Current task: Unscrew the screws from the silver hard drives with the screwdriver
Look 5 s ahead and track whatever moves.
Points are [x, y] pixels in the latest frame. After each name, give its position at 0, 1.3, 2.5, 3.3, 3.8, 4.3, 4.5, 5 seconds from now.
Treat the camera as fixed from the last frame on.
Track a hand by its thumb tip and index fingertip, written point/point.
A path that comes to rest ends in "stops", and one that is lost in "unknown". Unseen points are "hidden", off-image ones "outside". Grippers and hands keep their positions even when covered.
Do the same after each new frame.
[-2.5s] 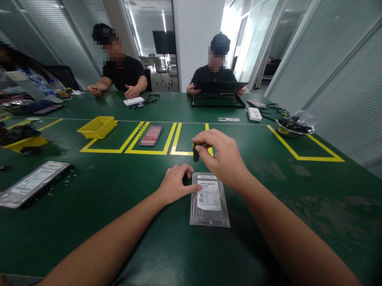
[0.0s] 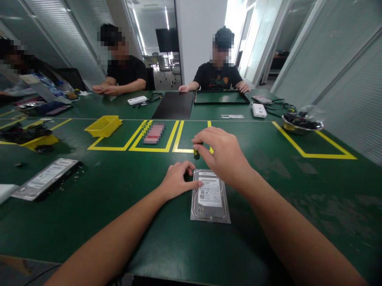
right hand: [197, 145]/[194, 147] [196, 143]/[195, 144] [202, 143]/[189, 142] [201, 142]/[190, 140] [204, 144]/[189, 142] [202, 145]/[189, 142] [198, 146]/[189, 142] [203, 146]/[192, 144]

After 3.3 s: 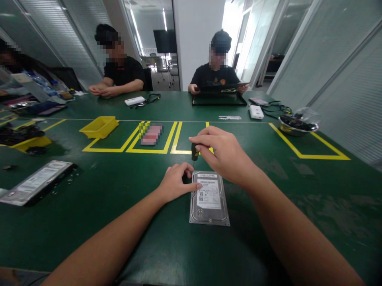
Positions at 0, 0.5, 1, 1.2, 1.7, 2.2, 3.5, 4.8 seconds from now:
right hand: [200, 144]/[189, 141] [203, 146]/[188, 144] [201, 147]/[188, 144] [197, 148]/[188, 144] [202, 148]/[191, 146] [203, 150]/[188, 146] [200, 150]/[185, 142] [195, 156]/[179, 145]

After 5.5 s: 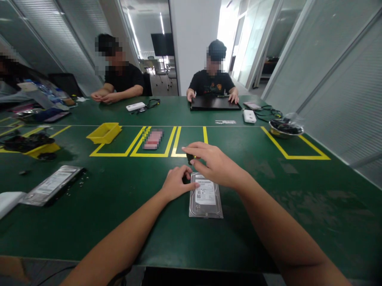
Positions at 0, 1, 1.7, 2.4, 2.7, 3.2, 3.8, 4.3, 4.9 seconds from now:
left hand: [199, 185]/[191, 176] [199, 185]/[191, 176] [198, 184]/[190, 176] [197, 182]/[191, 175] [189, 181]/[188, 173] [187, 177]/[186, 178] [188, 180]/[187, 179] stops
right hand: [194, 160]/[181, 151] [194, 162]/[182, 152] [189, 164]/[187, 145] [190, 165]/[185, 150] [196, 161]/[188, 150] [194, 159]/[185, 149] [192, 156]/[186, 155] [194, 156]/[189, 156] [197, 152]/[187, 149]

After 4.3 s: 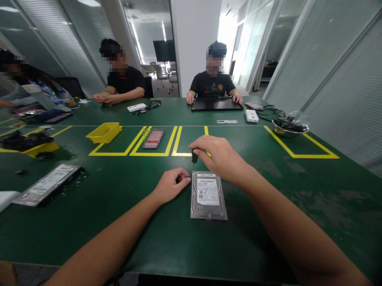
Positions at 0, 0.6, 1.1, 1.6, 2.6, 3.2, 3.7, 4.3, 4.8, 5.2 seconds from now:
black and yellow screwdriver: [195, 156] [195, 154] [194, 153] [195, 153] [197, 147] [244, 166] [222, 146] [221, 140] [218, 142] [216, 143]
left hand: [190, 179]/[189, 179] [192, 180]/[192, 174] [193, 180]/[194, 172] [193, 181]/[194, 173] [193, 180]/[192, 171] [186, 174]/[189, 169] [186, 173]/[188, 175] [188, 170]/[188, 172] [190, 166]/[190, 165] [193, 165]/[191, 164]
right hand: [196, 150]/[190, 151] [199, 147]/[188, 144] [199, 147]/[188, 143] [193, 148]/[192, 143] [190, 146]/[195, 141] [237, 170]/[236, 163] [215, 150]/[214, 141] [214, 144]/[213, 135] [211, 146]/[211, 137] [210, 147]/[209, 138]

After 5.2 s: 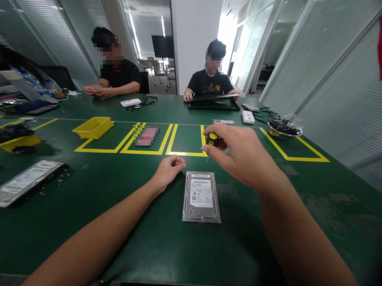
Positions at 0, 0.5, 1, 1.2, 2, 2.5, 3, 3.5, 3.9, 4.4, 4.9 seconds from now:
black and yellow screwdriver: [211, 142] [211, 143] [210, 143] [210, 143] [211, 143] [211, 143] [211, 143] [210, 144] [210, 144] [208, 144] [196, 146]
left hand: [187, 165]/[185, 163] [188, 170]/[189, 169] [189, 171]/[190, 171] [189, 171]/[191, 171] [189, 169]/[189, 172] stops
right hand: [205, 147]/[204, 137] [206, 147]/[205, 138] [205, 147]/[204, 138] [205, 148]/[204, 139] [206, 148]/[205, 139] [206, 148]/[205, 139] [205, 148]/[205, 139] [204, 148]/[204, 139] [205, 148]/[204, 140] [202, 149]/[201, 141] [192, 145]/[191, 140]

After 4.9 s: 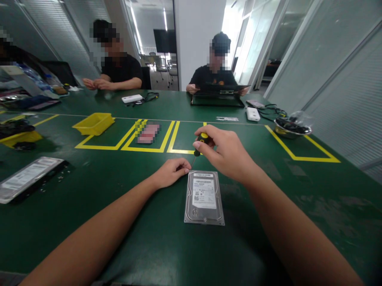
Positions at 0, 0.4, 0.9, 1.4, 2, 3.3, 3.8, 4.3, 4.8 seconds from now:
black and yellow screwdriver: [201, 145] [197, 148] [196, 149] [195, 150] [194, 150] [193, 150] stops
right hand: [196, 143]/[194, 137] [192, 147]/[191, 142] [191, 149]/[190, 143] [190, 149]/[189, 143] [193, 149]/[188, 141] [192, 147]/[188, 143] [200, 145]/[185, 141] [198, 144]/[188, 144] [198, 141]/[183, 142]

